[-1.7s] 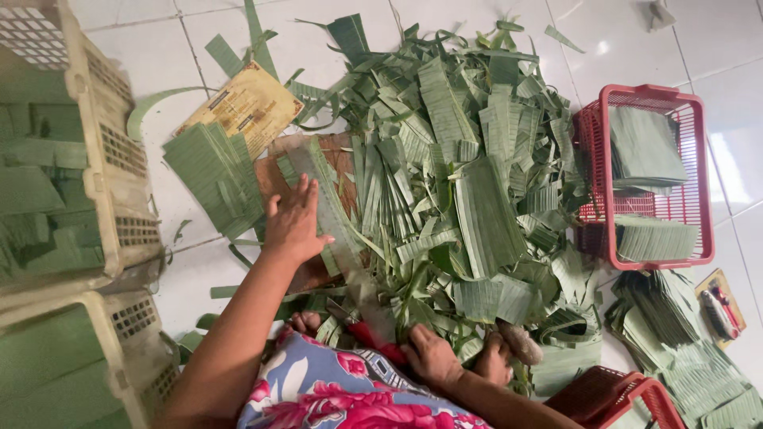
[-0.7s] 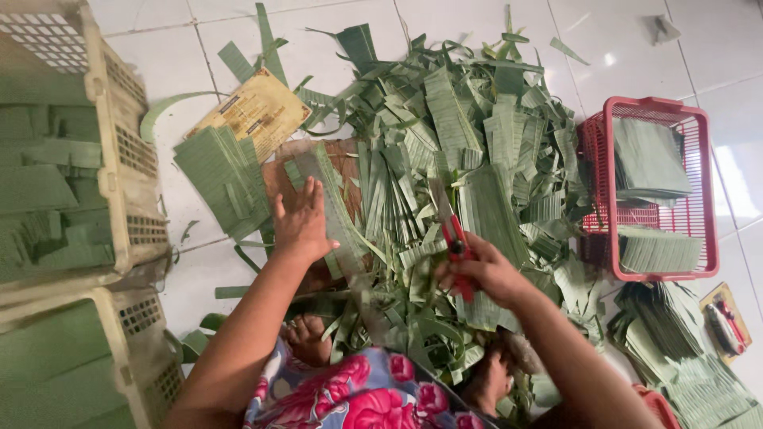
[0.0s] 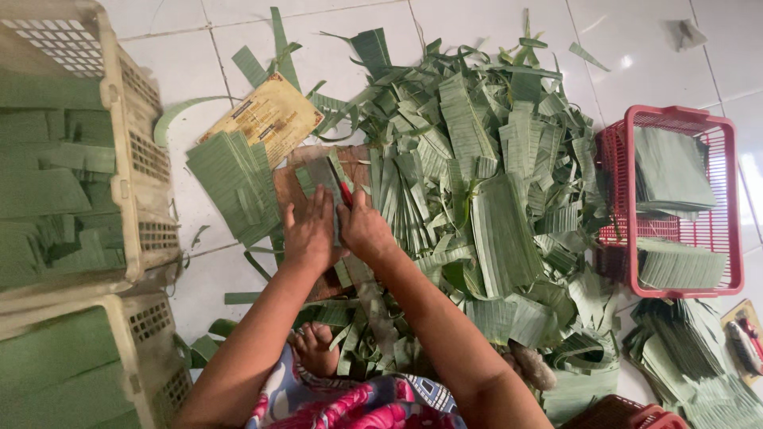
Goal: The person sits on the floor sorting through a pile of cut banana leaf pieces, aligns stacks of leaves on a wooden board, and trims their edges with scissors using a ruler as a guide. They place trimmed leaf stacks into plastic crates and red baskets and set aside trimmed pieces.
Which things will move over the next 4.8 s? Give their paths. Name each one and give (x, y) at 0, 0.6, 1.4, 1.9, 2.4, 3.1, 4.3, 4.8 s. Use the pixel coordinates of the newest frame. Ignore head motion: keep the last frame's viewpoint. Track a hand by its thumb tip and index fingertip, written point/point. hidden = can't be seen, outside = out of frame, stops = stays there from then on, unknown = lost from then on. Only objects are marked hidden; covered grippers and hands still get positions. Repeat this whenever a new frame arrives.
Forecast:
red-handled knife: (343, 191) (363, 237) (342, 183) (346, 199) (397, 282) (348, 202) (416, 201) (415, 212)
metal ruler: (348, 256) (350, 248) (353, 257) (354, 261) (352, 251) (354, 256) (385, 231) (384, 204)
left hand: (344, 253)/(327, 191) (341, 246)/(326, 185) (344, 251)/(326, 189) (339, 242)/(325, 187) (345, 246)/(327, 186) (339, 233)/(326, 183) (340, 254)/(321, 188) (340, 258)/(310, 188)
right hand: (340, 205)/(357, 202) (363, 258)/(375, 255) (341, 200)/(355, 197) (345, 215)/(358, 210) (392, 295)/(402, 287) (346, 217)/(360, 214) (391, 222)/(414, 204) (363, 242)/(374, 220)

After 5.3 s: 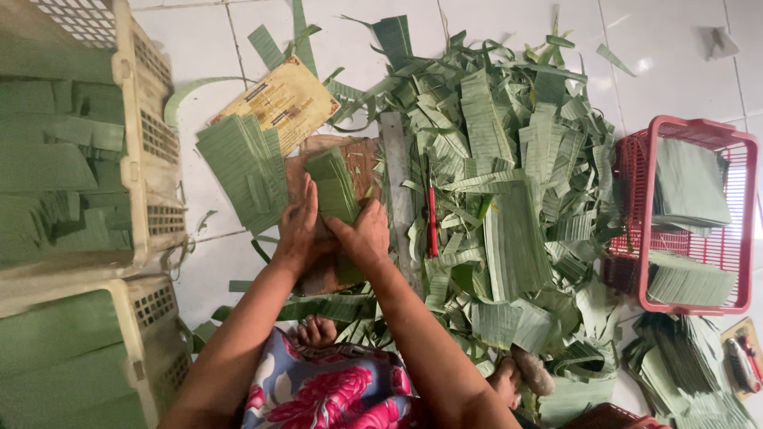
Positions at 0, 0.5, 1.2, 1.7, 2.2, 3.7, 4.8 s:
stack of rectangular banana leaves: (335, 200) (327, 193) (374, 201) (50, 163) (28, 154) hidden hidden
bundle of long banana leaf strips: (485, 122) (485, 122) (485, 122) (485, 122) (485, 122) (563, 141) (562, 174)
left hand: (342, 240)/(309, 177) (338, 238)/(299, 182) (368, 215)/(365, 205) (19, 160)/(4, 170) (317, 296)/(303, 283) (297, 232)/(276, 193) (299, 239)/(278, 203)
right hand: (328, 220)/(364, 203) (337, 222)/(356, 192) (373, 217)/(373, 192) (404, 221)/(416, 188) (415, 248)/(428, 224) (563, 138)/(566, 125) (545, 177)/(547, 170)

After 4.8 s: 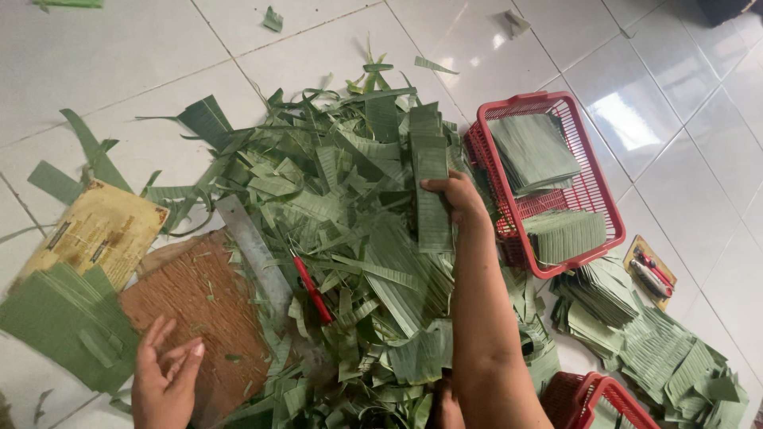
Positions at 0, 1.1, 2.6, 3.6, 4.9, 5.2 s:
bundle of long banana leaf strips: (430, 179) (385, 166) (277, 291) (318, 302) (311, 295) (293, 300)
left hand: (198, 349)/(159, 320) (210, 349)/(178, 319) (264, 306)/(232, 292) (230, 249)/(318, 204) (255, 274)/(306, 241) (242, 282)/(285, 247)
right hand: (422, 184)/(425, 175) (392, 203)/(402, 173) (280, 307)/(285, 239) (352, 247)/(345, 225) (329, 278)/(343, 232) (323, 290)/(327, 236)

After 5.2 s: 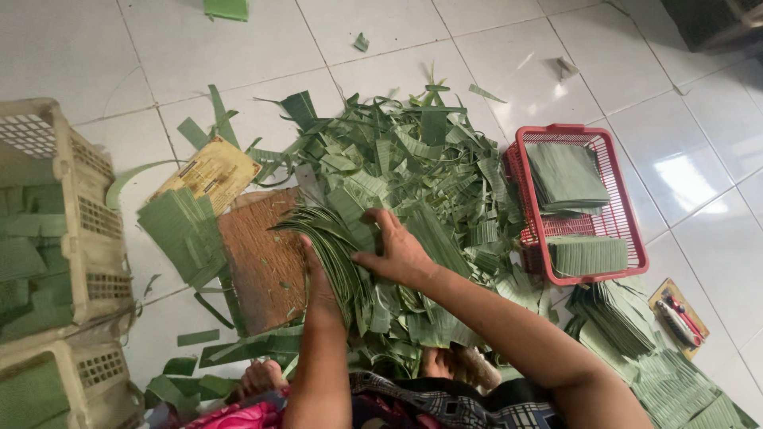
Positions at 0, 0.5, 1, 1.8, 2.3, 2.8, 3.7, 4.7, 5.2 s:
small bunch of banana leaf strips: hidden (352, 216) (413, 199) (428, 195) stops
left hand: (298, 240)/(334, 224) (297, 233)/(344, 209) (304, 243)/(345, 216) (315, 236)/(355, 221) (315, 235)/(342, 218) (310, 238)/(341, 221) (312, 241)/(347, 226) (310, 248)/(350, 229) (300, 247)/(337, 230)
right hand: (361, 255)/(372, 213) (365, 252)/(375, 205) (423, 216)/(435, 175) (373, 247)/(374, 218) (353, 268)/(366, 214) (367, 251)/(367, 229) (354, 262)/(362, 241) (347, 270)/(354, 262) (375, 260)/(381, 238)

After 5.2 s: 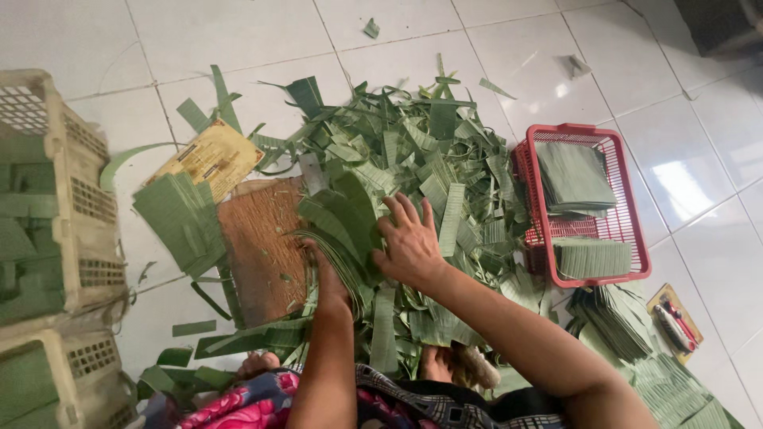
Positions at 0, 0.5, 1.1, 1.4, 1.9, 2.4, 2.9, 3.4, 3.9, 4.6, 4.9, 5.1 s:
bundle of long banana leaf strips: (342, 244) (345, 228) (361, 243) (361, 241) (359, 242) (361, 240) (355, 249) (349, 241) (345, 242) (357, 240) (373, 253) (370, 256)
small bunch of banana leaf strips: (438, 188) (438, 188) (438, 188) (438, 188) (438, 188) (438, 188) (438, 188) (435, 200) (430, 199) (445, 210) (427, 223) (437, 203)
left hand: (300, 238)/(338, 221) (330, 228)/(345, 216) (321, 235)/(346, 220) (342, 233)/(349, 223) (340, 231)/(345, 224) (337, 229)/(357, 218) (328, 233)/(350, 225) (344, 241)/(337, 221) (339, 240)/(333, 220) (349, 233)/(350, 222) (361, 237)/(382, 230) (358, 240)/(378, 232)
right hand: (378, 255)/(384, 233) (361, 258)/(366, 243) (376, 236)/(383, 234) (393, 205)/(400, 187) (412, 191)/(412, 183) (361, 248)/(380, 210) (401, 214)/(412, 202) (446, 220)/(445, 198) (421, 222)/(447, 201) (448, 212)/(439, 194) (427, 230)/(423, 211) (432, 224)/(443, 200)

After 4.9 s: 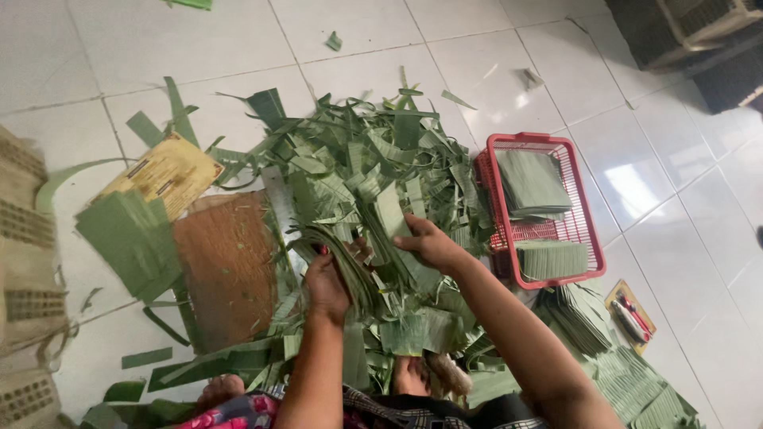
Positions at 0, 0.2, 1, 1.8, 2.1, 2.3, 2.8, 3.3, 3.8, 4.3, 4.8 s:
bundle of long banana leaf strips: (342, 265) (340, 268) (324, 262) (321, 277) (321, 280) (326, 279) (326, 280) (319, 292) (318, 292) (315, 292) (319, 287)
small bunch of banana leaf strips: (392, 232) (398, 213) hidden hidden hidden hidden hidden hidden hidden hidden hidden
left hand: (329, 249)/(351, 241) (326, 252)/(347, 243) (306, 252)/(335, 236) (308, 258)/(321, 245) (309, 259)/(320, 245) (308, 265)/(320, 244) (310, 260)/(324, 247) (304, 270)/(324, 267) (302, 266)/(319, 263) (296, 266)/(315, 262) (304, 263)/(323, 259)
right hand: (396, 238)/(391, 220) (401, 233)/(411, 208) (346, 268)/(350, 232) (351, 262)/(356, 228) (363, 262)/(367, 229) (378, 248)/(381, 217) (341, 267)/(351, 245) (407, 224)/(409, 216) (369, 271)/(391, 250) (362, 276)/(364, 258) (384, 248)/(383, 231)

